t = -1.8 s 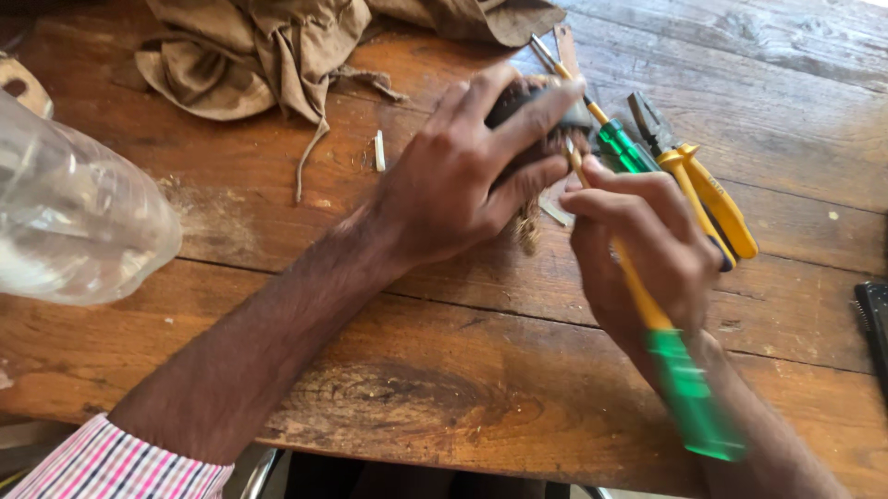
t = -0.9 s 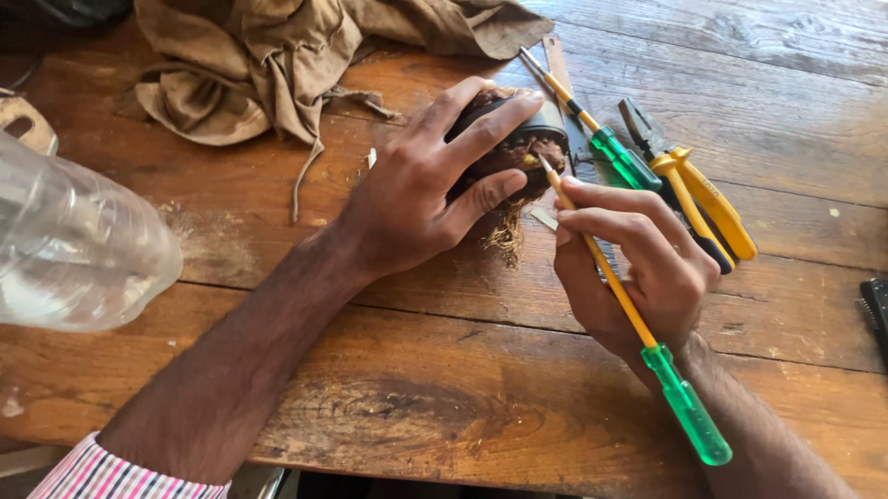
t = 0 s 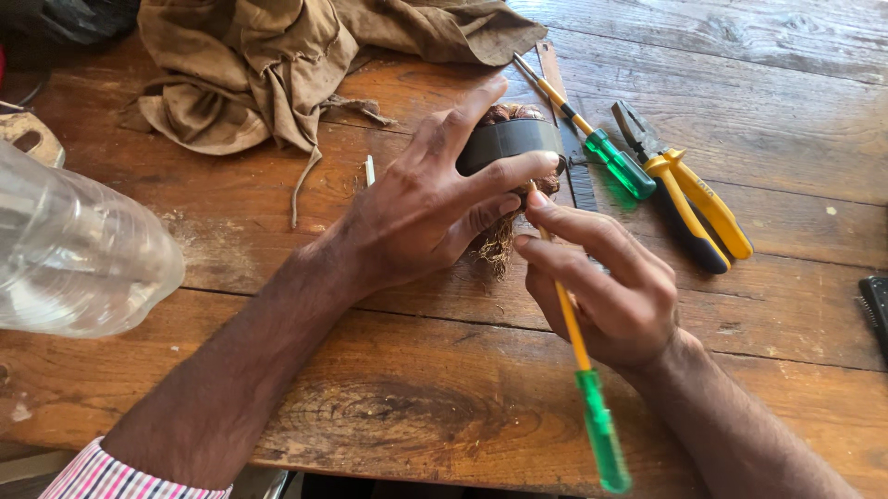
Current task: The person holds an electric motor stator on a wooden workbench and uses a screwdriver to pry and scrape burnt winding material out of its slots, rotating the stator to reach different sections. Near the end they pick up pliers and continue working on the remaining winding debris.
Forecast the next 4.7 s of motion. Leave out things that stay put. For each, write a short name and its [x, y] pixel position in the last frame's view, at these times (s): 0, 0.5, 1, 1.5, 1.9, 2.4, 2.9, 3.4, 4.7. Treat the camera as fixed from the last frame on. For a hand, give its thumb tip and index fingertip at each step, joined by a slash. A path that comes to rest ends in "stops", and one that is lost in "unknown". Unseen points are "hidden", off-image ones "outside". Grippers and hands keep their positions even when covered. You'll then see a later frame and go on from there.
motor stator with copper windings: [513, 150] [521, 154] [526, 158] [528, 166] [523, 173] [527, 165] [536, 160] [527, 148] [521, 143]
long yellow-shaft screwdriver with green handle: [576, 340] [700, 302] [728, 281] [697, 298] [664, 342] [660, 338] [671, 338] [707, 280] [579, 212]
left hand: [518, 208]/[549, 161] [521, 204]/[521, 175] [526, 221]/[524, 160] [527, 225]/[542, 152] [529, 235]/[560, 152] [542, 234]/[572, 147] [557, 222]/[578, 135] [530, 194]/[551, 101] [550, 238]/[529, 92]
right hand: [534, 252]/[529, 243] [580, 252]/[654, 227] [600, 224]/[656, 215] [557, 235]/[604, 227] [557, 243]/[580, 243] [587, 216]/[572, 244] [598, 215]/[584, 246] [633, 187]/[593, 212] [496, 208]/[565, 99]

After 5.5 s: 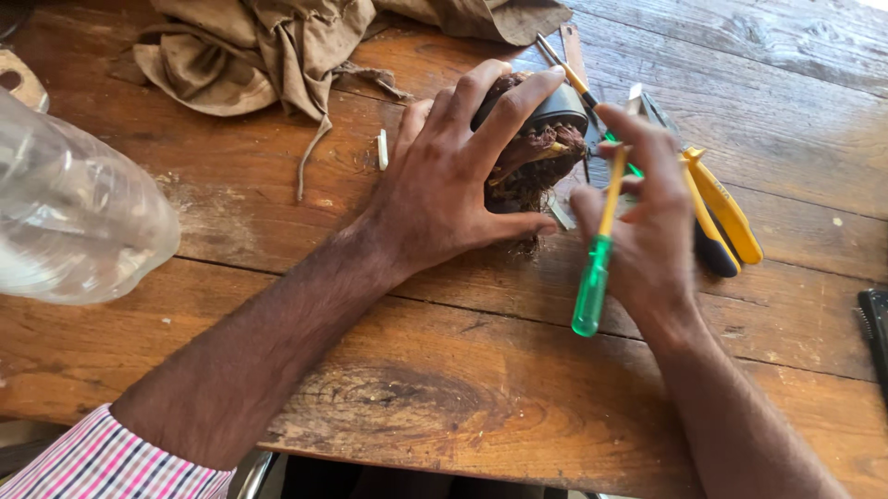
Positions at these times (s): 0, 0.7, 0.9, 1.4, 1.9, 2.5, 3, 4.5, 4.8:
motor stator with copper windings: [534, 136] [533, 135] [533, 134] [528, 137] [520, 130] [518, 133] [517, 131] [525, 130] [525, 134]
long yellow-shaft screwdriver with green handle: [608, 219] [567, 256] [560, 253] [563, 246] [563, 248] [552, 250] [584, 270] [573, 261] [564, 274]
left hand: [554, 236]/[548, 78] [551, 237]/[552, 80] [562, 243]/[554, 80] [534, 227]/[545, 80] [493, 198]/[535, 76] [492, 190]/[533, 73] [482, 185]/[529, 70] [524, 193]/[538, 68] [528, 192]/[542, 74]
right hand: [586, 190]/[601, 114] [512, 227]/[534, 169] [511, 239]/[531, 169] [514, 217]/[516, 192] [497, 245]/[501, 180] [515, 225]/[503, 196] [543, 236]/[526, 218] [543, 213]/[570, 221] [537, 230]/[560, 241]

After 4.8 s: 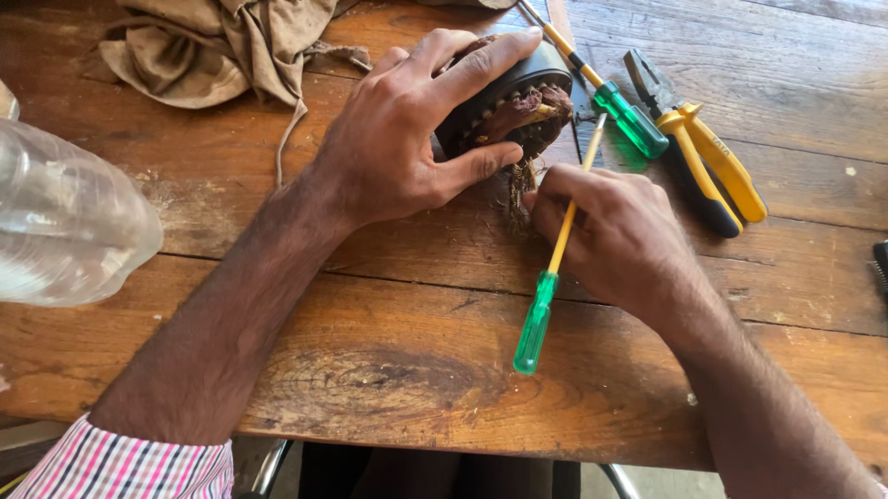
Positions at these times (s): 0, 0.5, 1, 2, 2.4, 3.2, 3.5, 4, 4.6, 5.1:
motor stator with copper windings: [508, 103] [489, 94] [491, 105] [495, 131] [473, 133] [513, 133] [509, 129] [502, 133] [493, 130] [463, 123]
long yellow-shaft screwdriver with green handle: [561, 247] [582, 234] [665, 223] [742, 206] [783, 169] [715, 200] [676, 235] [667, 255] [694, 257] [610, 256]
left hand: [517, 164]/[520, 36] [490, 166]/[491, 24] [475, 174]/[498, 39] [474, 142]/[489, 71] [512, 132]/[481, 79] [498, 213]/[530, 53] [487, 210]/[537, 69] [472, 214]/[527, 71] [460, 212]/[512, 64] [450, 214]/[471, 36]
right hand: [530, 203]/[555, 213] [538, 179]/[553, 175] [626, 119]/[609, 107] [660, 108]/[669, 75] [679, 127]/[723, 115] [613, 153]/[619, 180] [560, 183]/[579, 186] [587, 178]/[574, 199] [633, 172]/[593, 198] [543, 219]/[526, 204]

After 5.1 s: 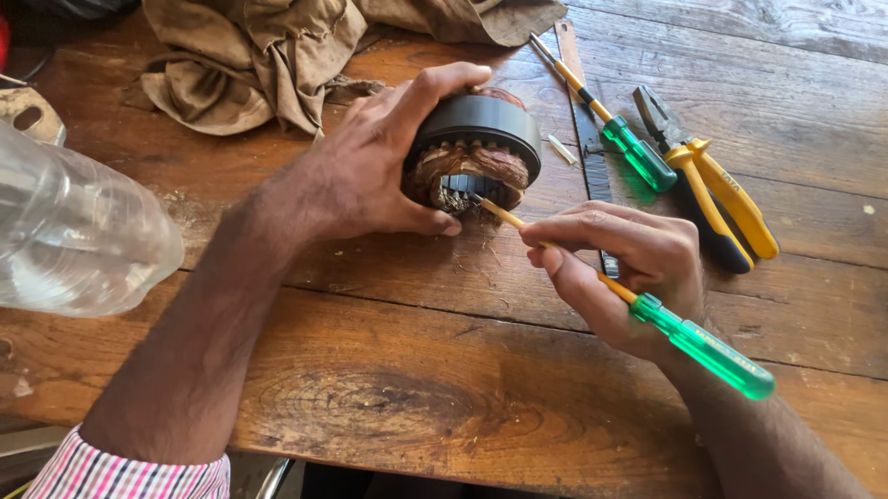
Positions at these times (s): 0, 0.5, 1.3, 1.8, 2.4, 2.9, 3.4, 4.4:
motor stator with copper windings: [475, 152] [482, 157] [490, 162] [489, 160] [479, 157] [481, 159] [480, 159] [474, 161]
long yellow-shaft screwdriver with green handle: [616, 288] [595, 284] [616, 266] [623, 244] [614, 232] [625, 231] [617, 228] [624, 225]
left hand: [459, 240]/[483, 73] [469, 241]/[506, 99] [472, 243]/[524, 132] [475, 246]/[522, 127] [478, 241]/[502, 120] [478, 236]/[496, 121] [474, 235]/[494, 127] [471, 240]/[485, 124]
right hand: [549, 248]/[533, 233] [535, 253]/[531, 238] [546, 250]/[539, 236] [555, 223]/[544, 215] [572, 200]/[553, 207] [565, 215]/[543, 234] [566, 203]/[539, 234] [568, 207]/[545, 236]

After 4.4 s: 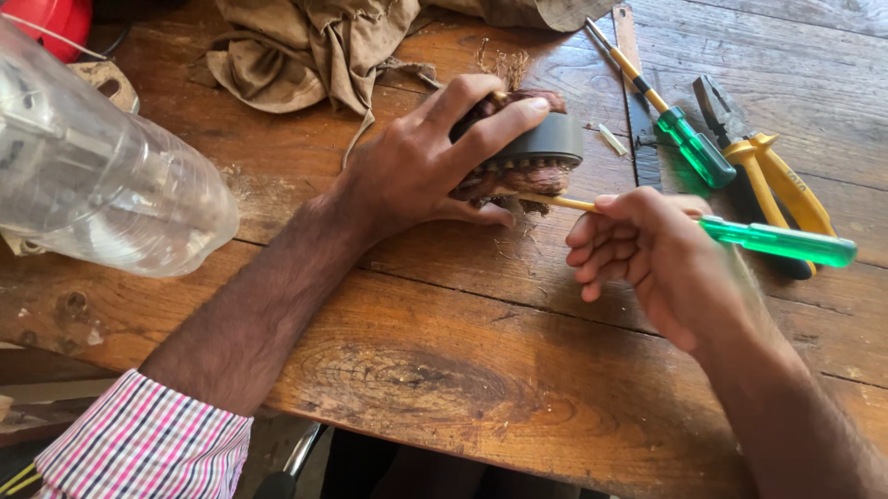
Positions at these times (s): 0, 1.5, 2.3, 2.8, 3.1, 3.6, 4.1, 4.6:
motor stator with copper windings: [519, 148] [522, 143] [509, 131] [513, 130] [508, 115] [511, 127] [525, 152] [514, 134]
long yellow-shaft screwdriver with green handle: [673, 222] [659, 229] [660, 227] [656, 232] [654, 235] [774, 189] [655, 176] [636, 167]
left hand: [509, 229]/[535, 110] [515, 224]/[527, 108] [510, 216]/[497, 70] [514, 218]/[499, 72] [519, 203]/[489, 53] [514, 208]/[499, 61] [522, 234]/[551, 122] [518, 204]/[528, 75]
right hand: [613, 201]/[586, 229] [608, 201]/[575, 222] [594, 200]/[558, 228] [606, 200]/[564, 220] [605, 199]/[560, 217] [743, 173]/[720, 185] [657, 201]/[677, 175] [742, 195]/[812, 195]

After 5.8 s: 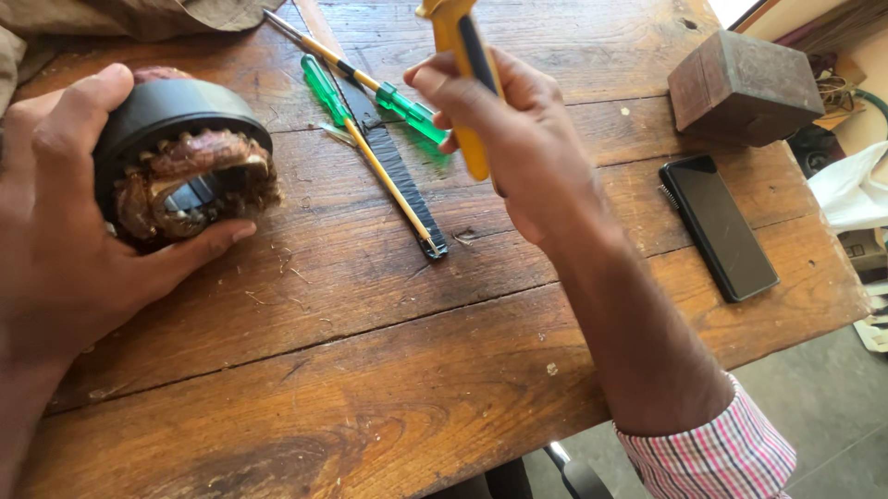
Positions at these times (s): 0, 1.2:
motor stator with copper windings: [187, 155] [203, 145]
yellow-handled pliers: [458, 35] [404, 52]
right hand: [427, 86]/[413, 83] [390, 123]/[403, 97]

